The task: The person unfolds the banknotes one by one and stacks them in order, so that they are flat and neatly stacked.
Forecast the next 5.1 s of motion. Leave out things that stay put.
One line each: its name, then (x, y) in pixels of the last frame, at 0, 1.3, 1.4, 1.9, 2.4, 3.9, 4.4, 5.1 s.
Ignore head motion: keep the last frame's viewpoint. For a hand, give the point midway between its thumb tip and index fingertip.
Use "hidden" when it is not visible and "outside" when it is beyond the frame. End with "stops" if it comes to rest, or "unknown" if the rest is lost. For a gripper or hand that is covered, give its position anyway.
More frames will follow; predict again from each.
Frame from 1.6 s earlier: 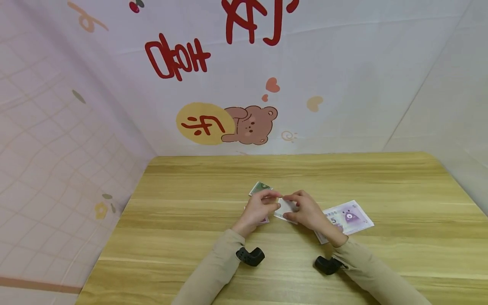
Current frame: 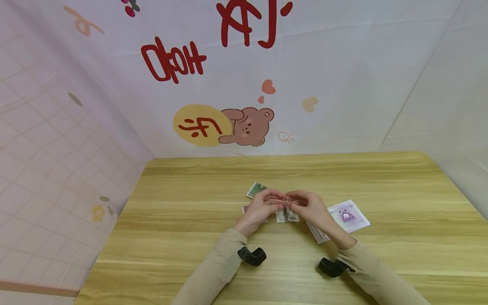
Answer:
pale green banknote: (287, 213) (297, 198) (299, 198) (300, 201) (291, 213) (278, 184) (280, 190) (293, 200)
left hand: (285, 202) (275, 198) (276, 198) (279, 200) (290, 201) (269, 184) (268, 182) (273, 193)
right hand: (289, 201) (321, 191) (323, 191) (323, 193) (308, 195) (300, 197) (301, 201) (315, 199)

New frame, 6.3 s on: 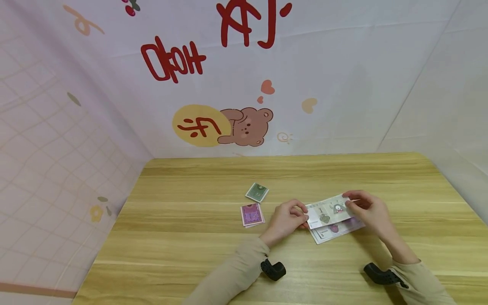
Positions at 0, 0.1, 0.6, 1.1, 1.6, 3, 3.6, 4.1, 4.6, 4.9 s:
pale green banknote: (329, 211) (330, 212) (337, 215) stops
left hand: (310, 217) (312, 218) (320, 222) (321, 225) (321, 224) (305, 213) (286, 206) (264, 200) (250, 198) (244, 199)
right hand: (349, 201) (350, 201) (350, 204) (351, 208) (352, 209) (332, 200) (317, 203) (306, 207) (292, 212) (278, 218)

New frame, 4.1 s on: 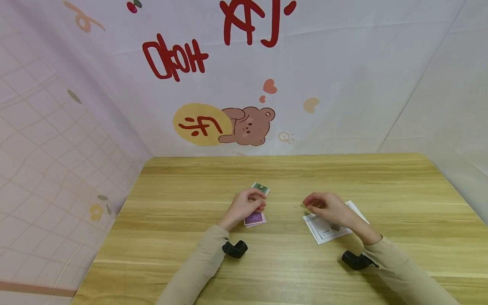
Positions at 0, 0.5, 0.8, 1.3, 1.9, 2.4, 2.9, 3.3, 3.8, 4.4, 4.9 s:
magenta banknote: (254, 217) (254, 217) (254, 217) (254, 217) (252, 214) (253, 219) (259, 211) (265, 205) (271, 204) (282, 207) (284, 206)
left hand: (265, 200) (251, 198) (245, 199) (245, 201) (247, 205) (249, 211) (252, 204) (256, 199) (262, 202) (278, 205) (278, 203)
right hand: (308, 207) (293, 212) (280, 219) (264, 218) (261, 218) (261, 220) (269, 215) (275, 210) (281, 206) (284, 204) (286, 203)

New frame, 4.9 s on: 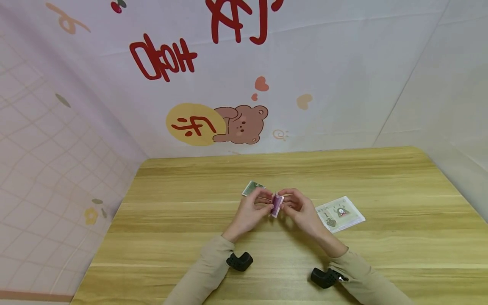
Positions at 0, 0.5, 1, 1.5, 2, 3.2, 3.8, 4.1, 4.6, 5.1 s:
magenta banknote: (277, 205) (277, 205) (286, 204) (294, 203) (305, 205) (334, 216) (334, 217) (334, 218) (333, 219) (331, 222)
left hand: (273, 202) (269, 199) (272, 199) (277, 201) (288, 206) (318, 222) (319, 222) (318, 222) (317, 223) (298, 210)
right hand: (281, 201) (289, 201) (302, 200) (312, 199) (325, 197) (346, 204) (345, 206) (346, 209) (346, 203) (319, 200)

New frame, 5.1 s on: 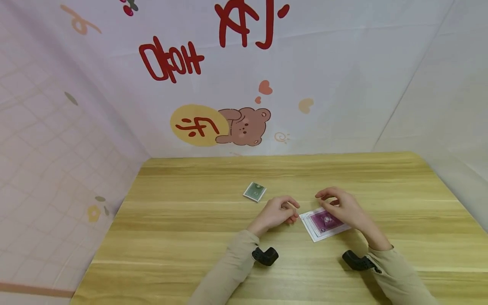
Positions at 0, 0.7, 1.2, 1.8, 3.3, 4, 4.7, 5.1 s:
dark green banknote: (255, 191) (255, 191) (255, 191) (255, 194) (264, 190) (274, 188) (278, 194) (278, 192)
left hand: (299, 211) (269, 187) (254, 180) (252, 184) (257, 190) (271, 192) (277, 193) (275, 187)
right hand: (319, 201) (288, 193) (265, 193) (263, 193) (274, 196) (280, 191) (280, 191) (286, 189)

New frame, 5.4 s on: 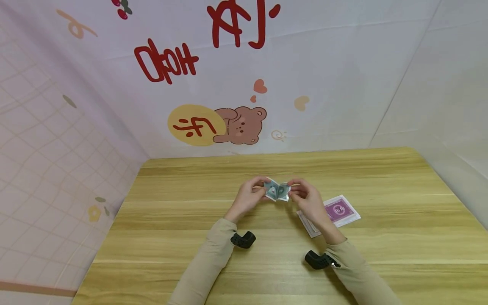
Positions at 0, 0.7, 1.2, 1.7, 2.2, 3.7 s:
dark green banknote: (277, 191) (290, 194) (302, 199) (318, 202) (329, 209) (330, 214)
left hand: (269, 187) (276, 193) (287, 200) (304, 206) (315, 214) (315, 218)
right hand: (289, 190) (309, 194) (320, 194) (335, 194) (342, 201) (343, 208)

